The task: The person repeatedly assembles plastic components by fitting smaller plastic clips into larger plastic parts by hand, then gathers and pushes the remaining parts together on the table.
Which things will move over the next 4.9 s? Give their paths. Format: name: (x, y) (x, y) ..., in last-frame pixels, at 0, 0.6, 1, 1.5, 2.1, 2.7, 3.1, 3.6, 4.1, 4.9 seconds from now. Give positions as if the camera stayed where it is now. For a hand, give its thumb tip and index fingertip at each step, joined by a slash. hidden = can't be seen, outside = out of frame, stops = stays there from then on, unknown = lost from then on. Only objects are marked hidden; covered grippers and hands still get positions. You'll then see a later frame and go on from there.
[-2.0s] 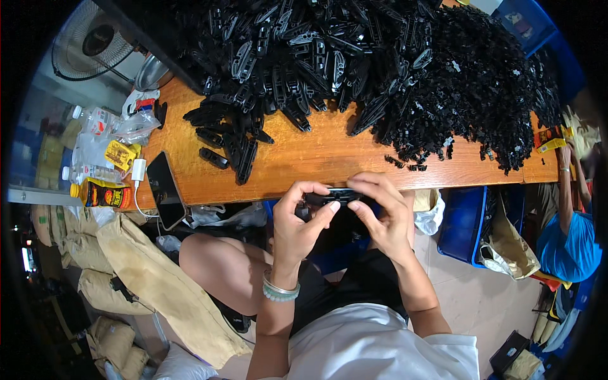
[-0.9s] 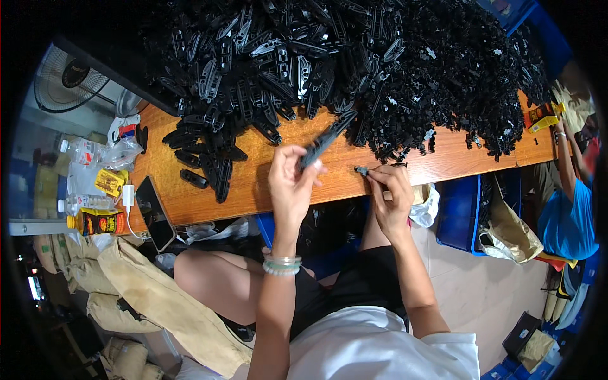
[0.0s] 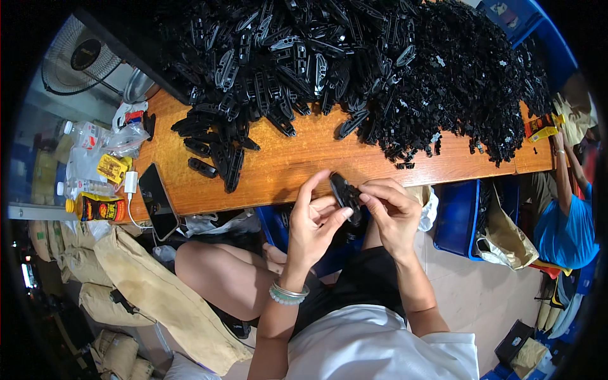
long black plastic shell: (345, 197) (334, 205) (346, 205) hidden hidden hidden hidden hidden hidden hidden
long black plastic shell: (351, 123) (351, 123) (351, 123) (355, 123) (327, 181) (334, 204) (334, 213) (340, 211) hidden hidden
small black plastic clip: (357, 197) (345, 204) hidden hidden hidden hidden hidden hidden hidden hidden
small black plastic clip: hidden hidden hidden (397, 164) (395, 172) (353, 196) (347, 210) hidden hidden hidden
left hand: (351, 212)/(339, 182) (343, 213)/(337, 198) (346, 215)/(343, 201) (342, 126)/(331, 121) (329, 187)/(321, 171) (342, 213)/(336, 198) (339, 222)/(335, 208) (337, 219)/(335, 206) (346, 185)/(343, 175) (354, 138)/(341, 130)
right hand: (365, 197)/(363, 187) (363, 211)/(359, 202) (355, 215)/(356, 197) (402, 176)/(404, 165) (398, 180)/(400, 175) (360, 204)/(359, 195) (355, 213)/(355, 202) (351, 219)/(352, 201) (401, 174)/(401, 155) (393, 164)/(401, 157)

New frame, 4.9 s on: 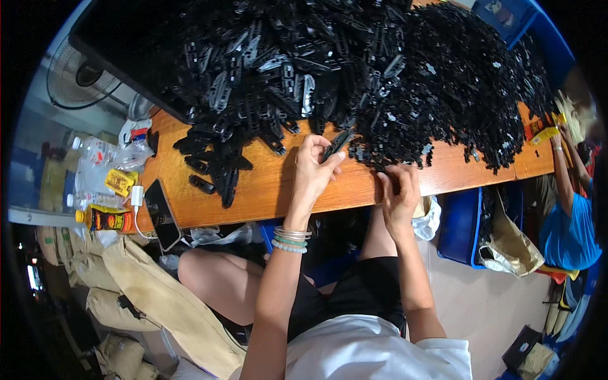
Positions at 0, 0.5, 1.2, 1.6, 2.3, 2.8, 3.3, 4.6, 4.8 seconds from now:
long black plastic shell: (335, 145) (320, 191) (322, 217) (315, 215) (313, 228) hidden hidden hidden hidden
long black plastic shell: (229, 186) (229, 186) (229, 186) (229, 186) (229, 186) (229, 185) (298, 204) (316, 223) (321, 228)
small black plastic clip: (381, 169) (361, 182) (328, 217) (324, 213) hidden hidden hidden hidden hidden
small black plastic clip: hidden hidden hidden hidden hidden (373, 166) (358, 185) (330, 218) hidden
left hand: (342, 153)/(329, 146) (322, 199)/(316, 184) (324, 222)/(317, 204) (324, 221)/(319, 207) (313, 228)/(312, 224) (237, 194)/(227, 194) (295, 211)/(299, 200) (328, 231)/(322, 222) (324, 233)/(324, 222)
right hand: (382, 177)/(390, 170) (371, 191)/(370, 185) (339, 214)/(335, 205) (341, 223)/(335, 212) (330, 235)/(329, 222) (374, 174)/(377, 169) (367, 186)/(362, 174) (340, 229)/(340, 215) (336, 234)/(337, 217)

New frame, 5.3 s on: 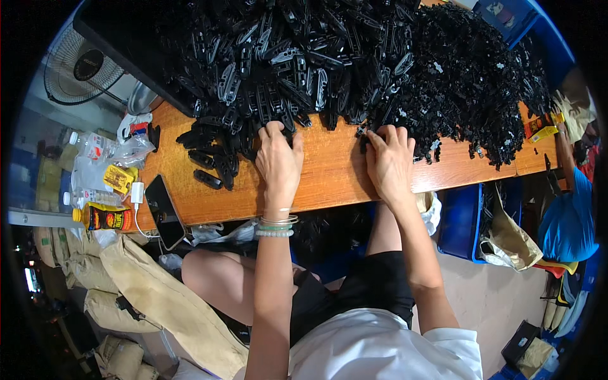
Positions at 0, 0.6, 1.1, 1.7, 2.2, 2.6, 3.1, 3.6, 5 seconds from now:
long black plastic shell: (286, 136) (324, 193) (319, 202) (274, 206) hidden hidden hidden hidden hidden
long black plastic shell: (251, 154) (251, 154) (251, 154) (251, 154) (283, 165) (312, 182) (342, 206) (328, 215) hidden
small black plastic clip: hidden (338, 182) (335, 195) hidden hidden hidden hidden hidden hidden
small black plastic clip: hidden hidden (359, 151) (359, 151) (332, 175) (333, 189) (345, 193) (340, 211) hidden
left hand: (295, 136)/(278, 126) (333, 204)/(327, 185) (332, 207)/(331, 194) (267, 173)/(269, 182) (277, 187)/(274, 179) (305, 190)/(296, 181) (345, 225)/(335, 215) (337, 219)/(328, 209) (227, 294)/(230, 289)
right hand: (374, 147)/(371, 132) (350, 188)/(348, 175) (345, 207)/(339, 194) (370, 157)/(370, 154) (341, 176)/(339, 166) (345, 192)/(343, 182) (356, 199)/(356, 189) (354, 211)/(352, 202) (291, 288)/(292, 292)

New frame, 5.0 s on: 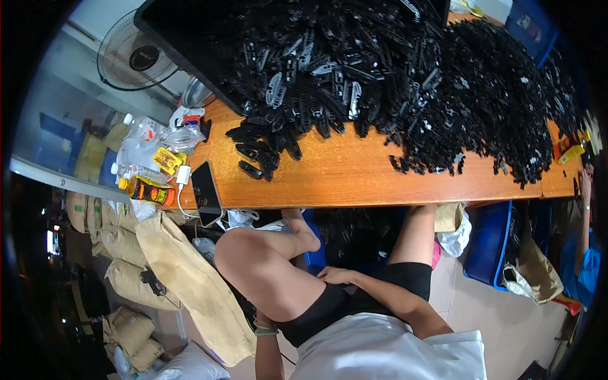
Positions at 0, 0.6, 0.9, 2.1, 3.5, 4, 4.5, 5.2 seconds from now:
heap of long black plastic shells: (325, 81) (325, 81) (325, 81) (314, 71) (330, 66) (332, 71) (329, 79) (327, 86)
left hand: (251, 277)/(255, 274) (240, 157)/(244, 157) (260, 108)/(253, 108) (224, 114)/(233, 106) (307, 62)/(291, 42) (327, 84)/(315, 71) (351, 109)/(337, 96) (256, 118)/(251, 111)
right hand: (314, 284)/(314, 289) (328, 289)/(321, 285) (314, 279)/(315, 283) (266, 190)/(258, 171) (259, 185)/(248, 165) (274, 179)/(263, 164) (292, 188)/(283, 175) (295, 192)/(285, 176)

